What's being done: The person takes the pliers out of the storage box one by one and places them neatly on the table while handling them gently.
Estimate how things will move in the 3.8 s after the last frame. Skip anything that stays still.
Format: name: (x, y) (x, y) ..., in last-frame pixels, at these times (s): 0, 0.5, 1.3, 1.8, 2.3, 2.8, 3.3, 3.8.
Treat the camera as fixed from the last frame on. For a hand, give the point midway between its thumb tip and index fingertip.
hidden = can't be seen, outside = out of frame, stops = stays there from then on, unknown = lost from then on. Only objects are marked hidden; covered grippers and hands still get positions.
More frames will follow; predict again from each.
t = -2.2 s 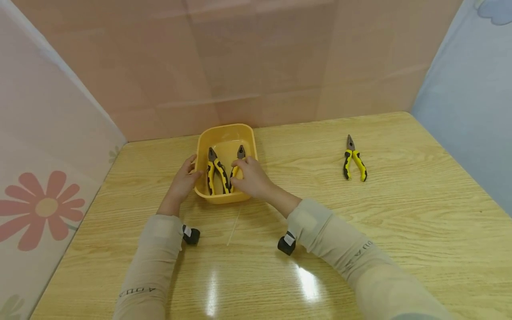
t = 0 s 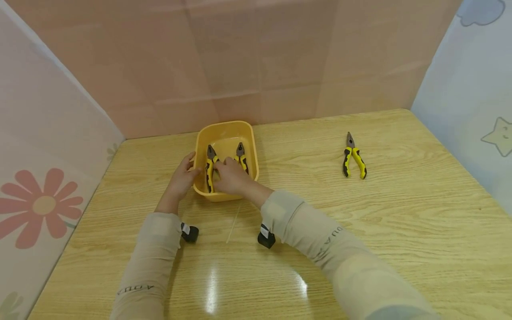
right hand: (215, 175) (210, 178) (205, 177) (205, 178) (205, 178) (205, 177) (206, 179) (208, 176)

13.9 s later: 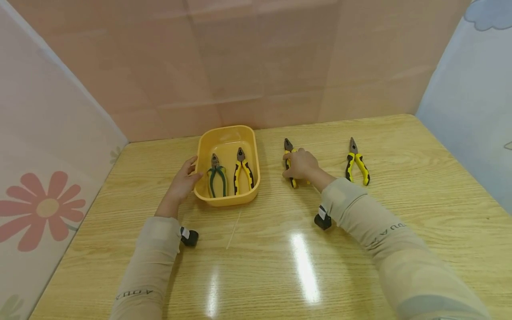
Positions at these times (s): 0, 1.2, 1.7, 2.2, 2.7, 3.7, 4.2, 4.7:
right hand: (289, 166) (290, 166) (289, 164) (290, 164) (283, 163) (266, 161) (262, 162) (255, 164)

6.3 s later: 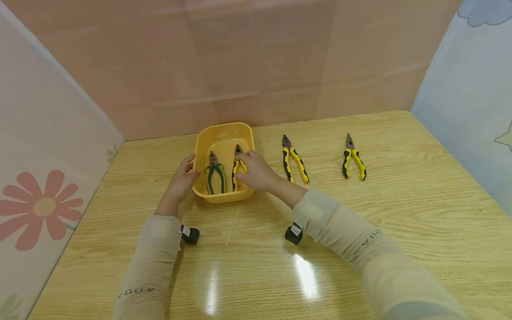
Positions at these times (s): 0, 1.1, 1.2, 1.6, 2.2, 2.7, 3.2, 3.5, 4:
right hand: (237, 166) (231, 172) (231, 172) (230, 175) (229, 178) (230, 175) (230, 173) (229, 176) (227, 177)

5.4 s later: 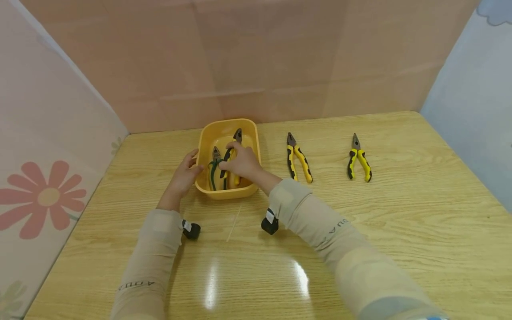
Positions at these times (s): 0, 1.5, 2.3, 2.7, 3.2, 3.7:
yellow and black combination pliers: (234, 151) (242, 149) (246, 150) (248, 152) (255, 153) (260, 155)
right hand: (225, 156) (234, 155) (238, 157) (241, 160) (247, 162) (253, 164)

